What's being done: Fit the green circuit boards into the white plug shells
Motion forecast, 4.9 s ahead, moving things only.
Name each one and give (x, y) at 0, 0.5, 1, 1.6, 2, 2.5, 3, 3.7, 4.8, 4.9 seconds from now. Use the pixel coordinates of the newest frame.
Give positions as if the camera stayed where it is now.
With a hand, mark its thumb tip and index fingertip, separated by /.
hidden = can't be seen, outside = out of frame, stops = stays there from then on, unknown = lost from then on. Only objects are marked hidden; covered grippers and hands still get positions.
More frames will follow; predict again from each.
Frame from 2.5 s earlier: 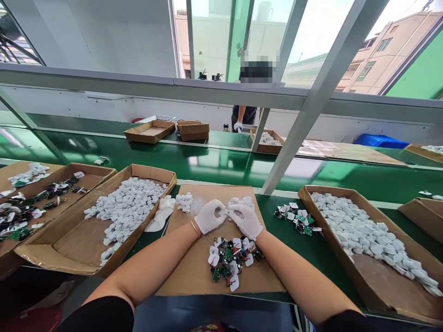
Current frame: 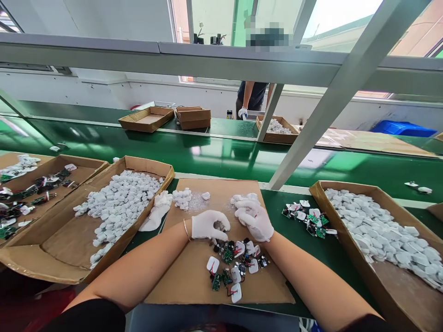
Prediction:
green circuit board with wired plug: (219, 242) (226, 214) (224, 219) (225, 215) stops
white plug shell: (239, 213) (235, 216) (231, 214) stops
left hand: (227, 240)/(228, 231) (226, 216)/(228, 206) (225, 211)/(228, 208) (226, 219)/(232, 211) (227, 219)/(231, 207) (228, 223)/(230, 213) stops
right hand: (237, 213)/(236, 207) (236, 212)/(237, 209) (232, 219)/(230, 214) (234, 214)/(231, 215) (235, 214)/(232, 209) (233, 217)/(235, 213) (235, 216)/(233, 210) (232, 219)/(233, 214) (234, 218)/(231, 209) (234, 219)/(229, 210)

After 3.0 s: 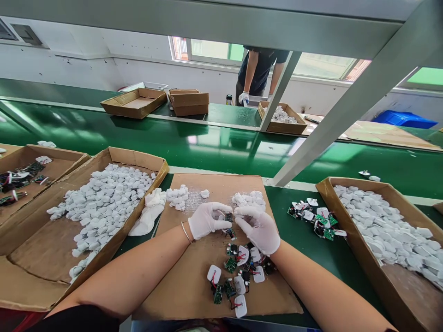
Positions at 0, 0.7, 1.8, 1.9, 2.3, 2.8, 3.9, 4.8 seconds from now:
green circuit board with wired plug: (228, 219) (230, 220) (230, 221) (229, 219) (228, 219) (234, 232) (229, 233) (232, 230)
white plug shell: (237, 214) (237, 218) (237, 216) (235, 215) (234, 215) (243, 221) (237, 225) (238, 224)
left hand: (232, 226)/(231, 212) (232, 230)/(232, 215) (233, 228)/(231, 214) (232, 226)/(231, 212) (231, 227)/(231, 215) (242, 240)/(239, 231) (245, 243)/(242, 239) (238, 242)/(245, 231)
right hand: (238, 219)/(236, 213) (235, 223)/(235, 217) (237, 222)/(234, 211) (237, 222)/(232, 213) (237, 224)/(232, 221) (241, 234)/(233, 227) (232, 241)/(221, 220) (235, 234)/(225, 218)

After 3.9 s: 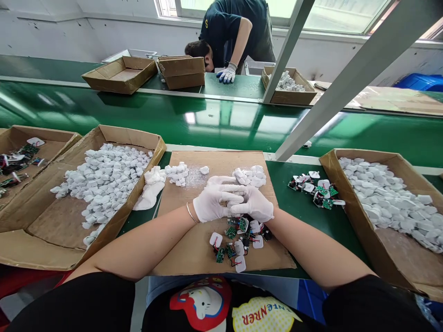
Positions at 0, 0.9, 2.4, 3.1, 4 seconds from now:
left hand: (244, 213)/(240, 209) (237, 212)/(244, 202) (237, 207)/(249, 197) (236, 203)/(241, 190) (229, 201)/(233, 200)
right hand: (230, 211)/(220, 193) (233, 205)/(224, 191) (236, 202)/(225, 191) (233, 203)/(225, 186) (231, 206)/(226, 198)

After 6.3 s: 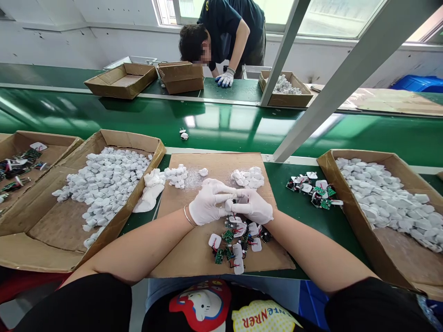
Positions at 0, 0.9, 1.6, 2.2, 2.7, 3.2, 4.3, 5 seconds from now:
left hand: (236, 205)/(238, 200) (234, 206)/(239, 190) (231, 208)/(229, 180) (232, 212)/(230, 182) (235, 213)/(233, 183) (233, 209)/(230, 180) (234, 204)/(236, 193) (236, 205)/(237, 195)
right hand: (230, 208)/(229, 207) (236, 198)/(230, 198) (235, 199)/(224, 194) (236, 201)/(228, 201) (231, 200)/(223, 203) (229, 200)/(230, 203) (231, 196)/(224, 194) (229, 205)/(229, 203)

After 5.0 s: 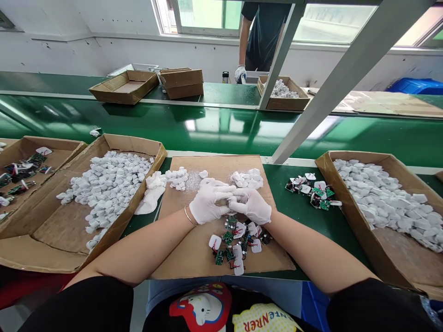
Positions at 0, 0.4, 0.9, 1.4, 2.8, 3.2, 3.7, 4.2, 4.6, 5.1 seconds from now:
white plug cover: (204, 174) (204, 174) (204, 174) (206, 153) (188, 140) stops
green circuit board with wired plug: (230, 201) (231, 200) (231, 202) (219, 163) (196, 143) stops
white plug shell: (232, 200) (231, 199) (232, 201) (217, 161) (195, 141) stops
white plug cover: hidden hidden hidden hidden (235, 180) (230, 187) (230, 188) (236, 188) (233, 186) (231, 191)
left hand: (236, 206)/(236, 196) (234, 204)/(237, 195) (234, 202)/(238, 193) (213, 159)/(212, 154) (217, 185)/(226, 181) (231, 191)/(235, 182) (228, 190)/(233, 186) (219, 186)/(223, 170) (227, 190)/(227, 184) (232, 197)/(231, 189)
right hand: (228, 206)/(228, 204) (227, 205)/(229, 204) (226, 206)/(234, 208) (240, 183)/(240, 170) (241, 184)/(235, 180) (236, 191)/(231, 187) (236, 191)/(232, 188) (239, 189)/(235, 184) (239, 186)/(233, 185) (233, 193)/(231, 186)

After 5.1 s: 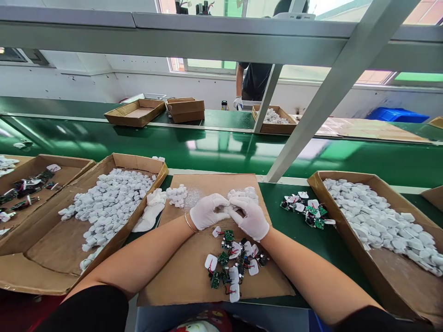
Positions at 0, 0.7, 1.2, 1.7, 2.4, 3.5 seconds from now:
white plug cover: (228, 208) (227, 212) (216, 204) (206, 191) stops
green circuit board with wired plug: (228, 235) (228, 235) (228, 235) (228, 235) (222, 207) (223, 210)
left hand: (229, 214)/(229, 207) (224, 215)/(230, 214) (215, 203)/(221, 200) (222, 228)/(229, 218) (224, 214)/(225, 201) (224, 217)/(227, 205)

